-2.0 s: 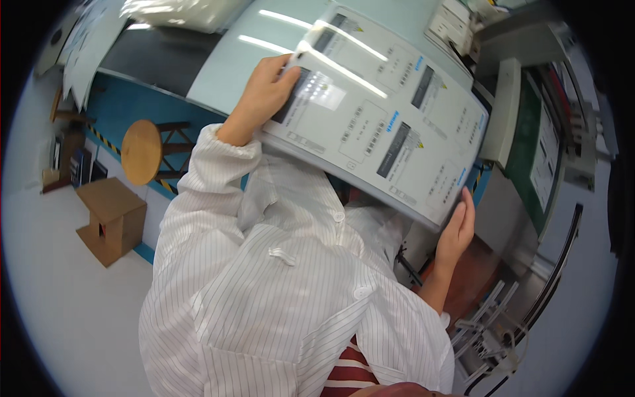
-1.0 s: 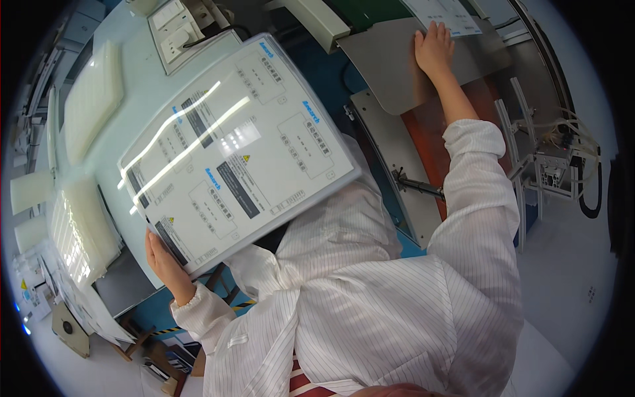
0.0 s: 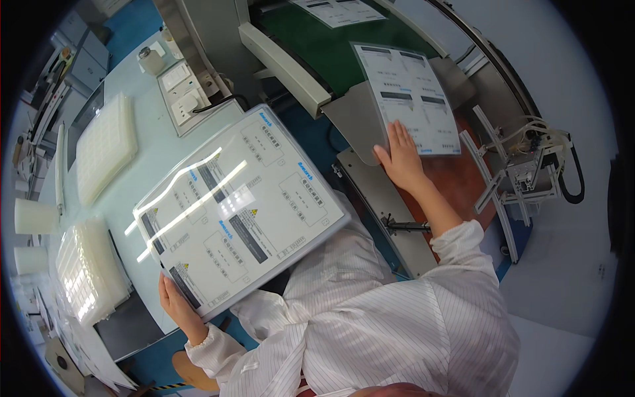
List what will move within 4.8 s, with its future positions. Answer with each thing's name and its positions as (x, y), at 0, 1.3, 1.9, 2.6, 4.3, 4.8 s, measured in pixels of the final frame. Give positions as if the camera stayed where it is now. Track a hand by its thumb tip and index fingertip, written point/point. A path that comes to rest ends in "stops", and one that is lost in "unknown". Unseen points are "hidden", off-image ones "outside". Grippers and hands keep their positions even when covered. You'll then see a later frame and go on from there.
printed label sheet: (409, 97) (220, 227) (232, 214) (237, 204) stops
printed label sheet: (339, 10) (339, 10) (339, 10) (339, 10) (402, 88) (404, 79)
left hand: (165, 279)/(167, 267) (178, 294)/(180, 289) (197, 309)/(188, 298) (171, 270)/(158, 263) (178, 269)/(162, 266) (180, 267)/(162, 263)
right hand: (382, 144)/(395, 122) (350, 207)/(328, 206) (351, 216)/(328, 205) (382, 100)/(390, 85) (392, 149)/(400, 120) (417, 117)/(412, 104)

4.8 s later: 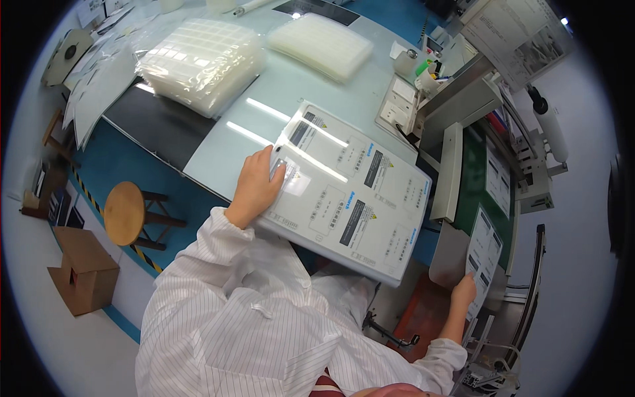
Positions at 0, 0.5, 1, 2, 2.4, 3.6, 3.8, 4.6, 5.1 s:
printed label sheet: (483, 258) (429, 191) (339, 192) (339, 197) (339, 197) (339, 197) (339, 197) (339, 197) hidden
printed label sheet: (498, 179) (498, 179) (498, 179) (498, 179) (491, 259) (494, 229) (495, 228) (489, 220) (340, 189)
left hand: (281, 168)/(271, 147) (265, 153)/(264, 138) (273, 154)/(276, 144) (267, 165)/(265, 149) (261, 157)/(261, 148) (253, 154)/(255, 150) (255, 154)/(255, 150) (267, 159)/(265, 151) (267, 155)/(276, 162)
right hand: (463, 284)/(470, 275) (443, 270)/(447, 252) (387, 272)/(381, 255) (443, 253)/(454, 241) (466, 252)/(479, 249) (475, 242)/(482, 242) (474, 243)/(477, 242) (477, 252)/(480, 244) (383, 267)/(375, 248)

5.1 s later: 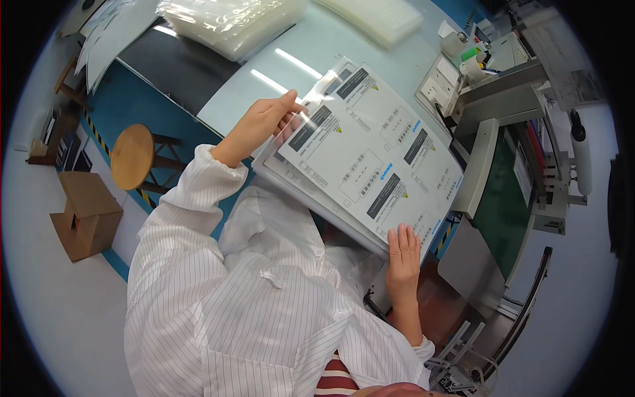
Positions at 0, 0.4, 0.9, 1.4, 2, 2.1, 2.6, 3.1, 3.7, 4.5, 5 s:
left hand: (298, 107)/(306, 117) (287, 136)/(287, 121) (283, 134)/(284, 119) (288, 117)/(287, 110) (297, 121)/(298, 108) (296, 121)/(298, 108) (296, 124)/(296, 108) (287, 115)/(291, 106) (283, 111)/(284, 102) stops
right hand: (400, 250)/(396, 230) (390, 253)/(388, 234) (408, 249)/(419, 231) (436, 243)/(429, 231) (431, 225)/(428, 215) (430, 225)/(428, 216) (429, 225)/(431, 217) (419, 221)/(428, 219) stops

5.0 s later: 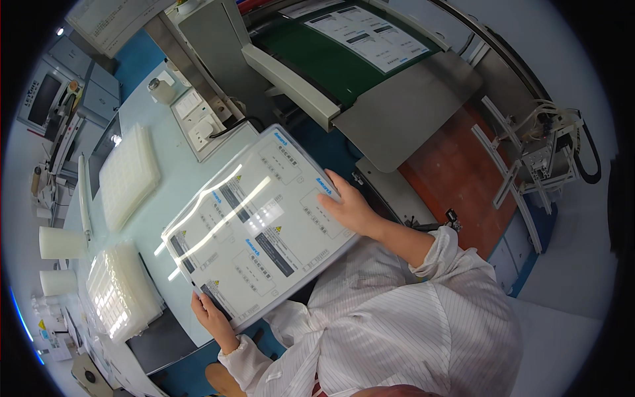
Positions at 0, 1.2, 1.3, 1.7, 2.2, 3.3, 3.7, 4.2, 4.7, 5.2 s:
printed label sheet: (367, 38) (398, 60) (402, 65) (410, 91) (405, 103) (245, 250) (250, 244) (255, 227) (266, 224) (266, 224)
printed label sheet: hidden (329, 23) (329, 23) (329, 23) (329, 23) (329, 23) (329, 23) (329, 23) (329, 23) (407, 62)
left hand: (202, 295)/(197, 288) (201, 296)/(197, 289) (201, 296)/(198, 289) (202, 296)/(200, 289) (204, 293)/(198, 287) (231, 324)/(235, 325) (229, 331)/(232, 326) (206, 298)/(194, 293) stops
right hand: (322, 195)/(328, 170) (392, 82)/(409, 66) (394, 86)/(412, 73) (399, 135)/(417, 112) (418, 144)/(407, 124) (353, 229)/(322, 230) (352, 231)/(323, 233) (347, 237)/(323, 238) (397, 109)/(405, 90) (402, 88)/(411, 73)

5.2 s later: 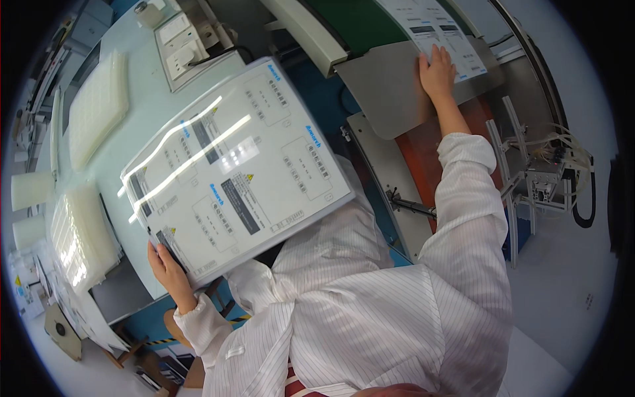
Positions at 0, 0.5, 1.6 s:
printed label sheet: (437, 32) (432, 68) (200, 197)
left hand: (158, 246)/(153, 237) (161, 243)/(155, 235) (163, 261)/(159, 248)
right hand: (421, 55)/(435, 44) (416, 92)/(429, 75) (327, 204)/(300, 207)

